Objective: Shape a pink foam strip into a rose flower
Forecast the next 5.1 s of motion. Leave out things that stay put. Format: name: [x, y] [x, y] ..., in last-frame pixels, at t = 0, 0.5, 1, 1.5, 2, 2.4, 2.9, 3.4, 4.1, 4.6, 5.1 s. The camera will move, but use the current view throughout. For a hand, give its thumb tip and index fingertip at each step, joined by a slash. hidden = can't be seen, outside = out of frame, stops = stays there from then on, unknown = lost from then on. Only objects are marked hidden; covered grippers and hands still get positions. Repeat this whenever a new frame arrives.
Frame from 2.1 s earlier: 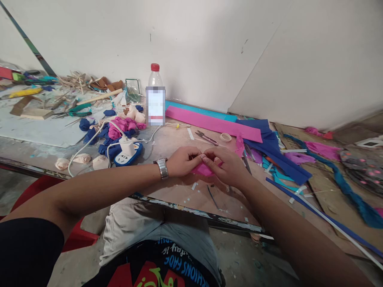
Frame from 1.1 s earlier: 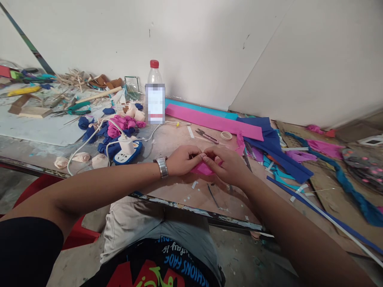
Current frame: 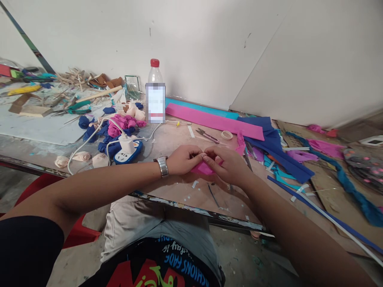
left hand: [207, 155]/[202, 163] [207, 149]/[203, 158] [208, 151]/[204, 156] [208, 150]/[204, 155] [209, 154]/[204, 159] [209, 155]/[203, 160] stops

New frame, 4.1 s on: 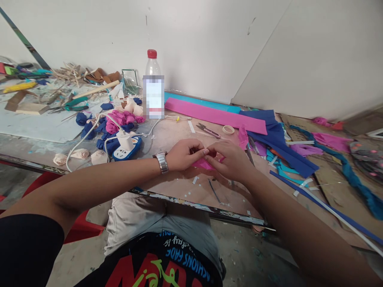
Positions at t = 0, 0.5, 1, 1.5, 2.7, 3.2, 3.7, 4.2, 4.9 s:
pink foam strip partly rolled into a rose: [204, 163] [205, 165] [205, 166] [205, 166] [214, 162] [204, 161] [206, 162] [207, 161] [207, 168]
right hand: [205, 156]/[208, 157] [205, 157]/[208, 159] [206, 157]/[208, 159] [206, 156]/[208, 159] [206, 163]/[207, 165] [205, 154]/[206, 157] [207, 152]/[205, 149] [208, 151]/[206, 149] [207, 156]/[207, 157]

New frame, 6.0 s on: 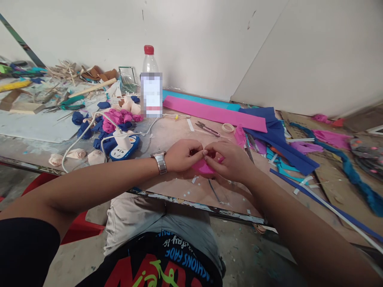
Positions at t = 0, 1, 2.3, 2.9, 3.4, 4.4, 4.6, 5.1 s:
right hand: [206, 156]/[206, 157] [204, 158]/[208, 162] [207, 150]/[206, 151] [205, 153]/[202, 152] [206, 153]/[203, 153] [206, 162]/[209, 166] [206, 162]/[208, 165] [204, 157]/[208, 162]

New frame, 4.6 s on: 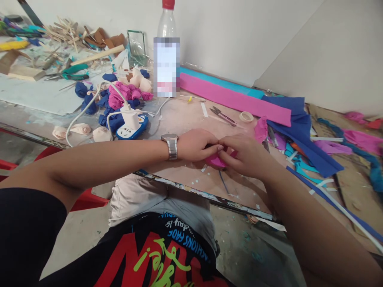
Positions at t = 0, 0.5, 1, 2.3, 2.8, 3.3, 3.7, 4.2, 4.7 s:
pink foam strip partly rolled into a rose: [216, 160] [217, 156] [218, 156] [218, 159] [218, 155] [217, 152] [218, 152] [222, 148] [219, 148]
left hand: [224, 148]/[213, 154] [226, 142]/[214, 151] [226, 141]/[213, 151] [225, 144]/[215, 152] [226, 140]/[212, 148] [225, 135]/[215, 143] [222, 137]/[211, 146] [228, 137]/[220, 144] [226, 134]/[216, 144]
right hand: [221, 152]/[222, 155] [220, 147]/[223, 152] [220, 146]/[222, 151] [219, 149]/[225, 155] [221, 144]/[228, 152] [219, 144]/[225, 150] [218, 144]/[219, 146] [224, 138]/[232, 148] [220, 141]/[222, 140]

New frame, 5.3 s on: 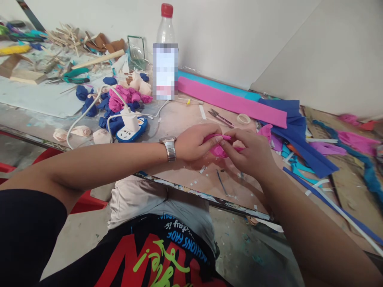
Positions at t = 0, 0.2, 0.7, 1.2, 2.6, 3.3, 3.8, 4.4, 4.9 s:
pink foam strip partly rolled into a rose: [220, 149] [219, 150] [216, 154] [215, 157] [214, 162] [215, 156] [215, 158] [214, 160] [213, 162]
left hand: [225, 138]/[220, 142] [225, 138]/[219, 143] [224, 143]/[214, 149] [221, 147]/[212, 151] [218, 152]/[212, 154] [219, 145]/[211, 150] [218, 147]/[211, 151] [219, 151]/[211, 155] [220, 152]/[212, 156]
right hand: [220, 140]/[222, 142] [221, 142]/[223, 145] [219, 146]/[221, 151] [218, 149]/[222, 154] [217, 155]/[219, 159] [218, 149]/[225, 157] [218, 151]/[223, 159] [217, 156]/[218, 160] [217, 156]/[218, 160]

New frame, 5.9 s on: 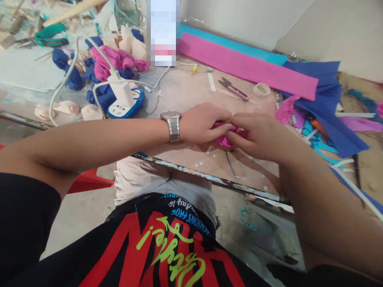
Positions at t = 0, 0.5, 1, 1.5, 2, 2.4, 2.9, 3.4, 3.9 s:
right hand: [229, 134]/[230, 138] [228, 135]/[231, 139] [227, 135]/[229, 139] [227, 136]/[230, 140] [227, 136]/[230, 139] [227, 139]/[232, 140] [225, 139]/[231, 140] [227, 136]/[235, 139] [228, 132]/[239, 136]

